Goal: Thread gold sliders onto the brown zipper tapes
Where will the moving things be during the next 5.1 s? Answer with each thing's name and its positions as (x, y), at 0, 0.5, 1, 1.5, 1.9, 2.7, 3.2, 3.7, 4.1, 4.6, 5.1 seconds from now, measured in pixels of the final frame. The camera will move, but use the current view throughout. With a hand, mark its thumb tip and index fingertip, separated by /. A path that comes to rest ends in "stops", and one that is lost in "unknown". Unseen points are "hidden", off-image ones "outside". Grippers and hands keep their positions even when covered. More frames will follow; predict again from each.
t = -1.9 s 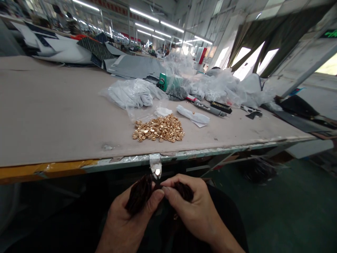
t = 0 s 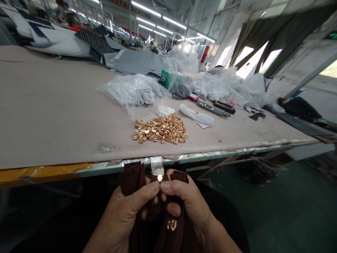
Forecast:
bundle of plain brown zipper tapes: (132, 179) (131, 180) (131, 179) (132, 180) (134, 176) (136, 184) (132, 185) (134, 187) (135, 188) (136, 188) (142, 203)
bundle of brown zippers with gold sliders: (179, 179) (182, 182) (182, 180) (180, 170) (174, 146) (183, 198) (188, 167) (178, 191) (180, 193) (177, 181) (186, 195)
gold zipper slider: hidden hidden hidden hidden hidden hidden (166, 162) (156, 181) (156, 181) (156, 174) (157, 177)
left hand: (161, 182)/(156, 190) (161, 180)/(156, 193) (162, 180)/(155, 191) (157, 175)/(157, 195) (157, 170)/(154, 188) (160, 183)/(156, 198) (157, 185)/(155, 196) (160, 186)/(155, 201) (162, 188)/(157, 204) (162, 188)/(161, 191) (172, 219)/(164, 227)
right hand: (162, 185)/(170, 190) (161, 182)/(168, 191) (160, 181)/(167, 190) (159, 171)/(166, 181) (160, 143)/(165, 152) (158, 138)/(165, 146) (165, 162)/(165, 167) (156, 182)/(153, 188) (158, 184)/(152, 188) (158, 174)/(155, 172) (157, 203)/(158, 188)

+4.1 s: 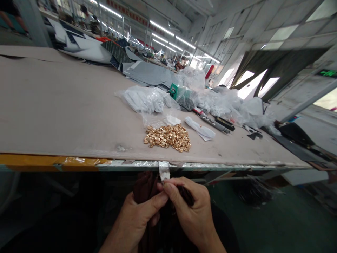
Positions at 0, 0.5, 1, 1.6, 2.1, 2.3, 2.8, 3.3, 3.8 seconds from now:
bundle of plain brown zipper tapes: (145, 187) (145, 187) (152, 200) (138, 185) (145, 188) (144, 189) (143, 181) (145, 178) (144, 177)
bundle of brown zippers with gold sliders: (185, 195) (182, 185) (190, 197) (197, 195) (194, 209) (189, 199) (188, 188) (185, 183) (184, 181)
left hand: (168, 189)/(162, 204) (169, 190)/(166, 193) (178, 216)/(169, 224) (164, 187)/(158, 194) (167, 192)/(155, 215) (168, 196)/(158, 214) (165, 189)/(159, 206) (168, 187)/(161, 201) (168, 185)/(161, 196)
right hand: (166, 185)/(160, 188) (166, 176)/(163, 174) (165, 201)/(166, 189) (173, 196)/(174, 198) (171, 202)/(168, 203) (165, 201)/(170, 200) (174, 190)/(180, 197) (170, 187)/(175, 195) (170, 185)/(173, 192)

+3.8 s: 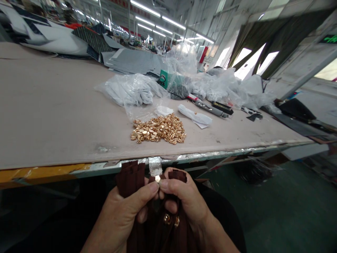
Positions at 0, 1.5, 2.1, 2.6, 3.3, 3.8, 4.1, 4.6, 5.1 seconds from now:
bundle of plain brown zipper tapes: (131, 179) (136, 177) (125, 185) (120, 185) (125, 190) (129, 191) (137, 197) (121, 193) (130, 190)
bundle of brown zippers with gold sliders: (177, 176) (177, 146) (173, 196) (178, 193) (176, 186) (175, 181) (181, 188) (186, 190) (188, 207)
gold zipper slider: (157, 179) (165, 178) hidden hidden hidden hidden hidden hidden hidden
left hand: (159, 184)/(153, 196) (163, 179)/(155, 195) (150, 181)/(146, 195) (147, 182)/(142, 198) (153, 193)/(148, 202) (158, 195)/(156, 193) (167, 210)/(159, 207) (159, 194)/(145, 203) (156, 191)/(152, 203)
right hand: (160, 184)/(166, 191) (156, 146)/(165, 155) (135, 143)/(142, 150) (137, 145)/(138, 143) (156, 185)/(153, 186) (153, 180)/(152, 181) (150, 202)/(157, 189) (159, 197)/(162, 196) (163, 202)/(160, 200)

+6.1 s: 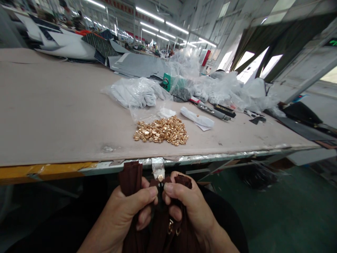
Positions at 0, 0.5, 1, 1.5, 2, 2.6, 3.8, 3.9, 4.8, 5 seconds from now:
bundle of plain brown zipper tapes: (131, 179) (133, 175) (133, 175) (134, 174) (142, 182) (129, 181) (140, 192) (138, 189) (142, 192) (145, 197)
bundle of brown zippers with gold sliders: (183, 182) (180, 179) (182, 177) (173, 167) (180, 157) (175, 188) (183, 213) (183, 215) (183, 191) (182, 199)
gold zipper slider: hidden hidden hidden hidden hidden hidden hidden (159, 194) (159, 179) (161, 178)
left hand: (159, 184)/(151, 197) (161, 182)/(152, 194) (160, 178)/(154, 192) (156, 170)/(147, 201) (169, 185)/(162, 194) (153, 182)/(148, 195) (162, 192)/(162, 208) (161, 190)/(160, 206) (169, 197)/(163, 198) (173, 208)/(165, 199)
right hand: (165, 185)/(173, 193) (162, 182)/(170, 191) (163, 176)/(167, 189) (161, 161)/(166, 170) (160, 154)/(167, 165) (145, 139)/(151, 140) (161, 200)/(157, 202) (163, 202)/(153, 197) (158, 189)/(157, 183) (155, 202)/(156, 197)

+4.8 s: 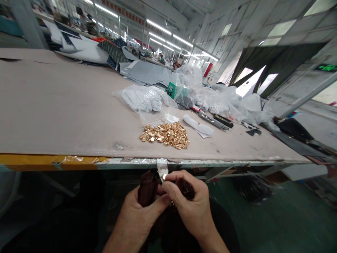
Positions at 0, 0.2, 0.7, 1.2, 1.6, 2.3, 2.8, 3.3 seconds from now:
bundle of plain brown zipper tapes: (147, 188) (150, 193) (138, 191) (143, 189) (139, 181) (141, 174) (142, 171) (142, 169)
bundle of brown zippers with gold sliders: (185, 189) (184, 196) (190, 194) (190, 199) (187, 187) (183, 181) (183, 180) (183, 176)
left hand: (172, 193)/(166, 195) (175, 204)/(168, 195) (161, 188)/(157, 196) (167, 190)/(160, 202) (162, 186)/(158, 199) (166, 182)/(158, 194) (168, 181)/(159, 192) (167, 177)/(159, 188)
right hand: (163, 186)/(162, 181) (160, 197)/(161, 192) (169, 191)/(165, 192) (169, 195)/(167, 192) (174, 185)/(175, 196) (168, 182)/(174, 190) (167, 182)/(173, 191) (167, 177)/(172, 188)

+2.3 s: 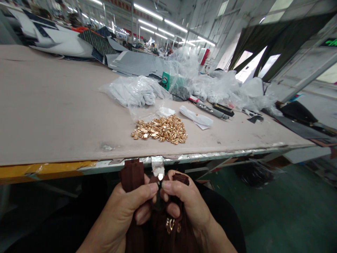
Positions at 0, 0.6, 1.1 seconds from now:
left hand: (160, 183)/(152, 196) (162, 182)/(153, 195) (162, 177)/(154, 189)

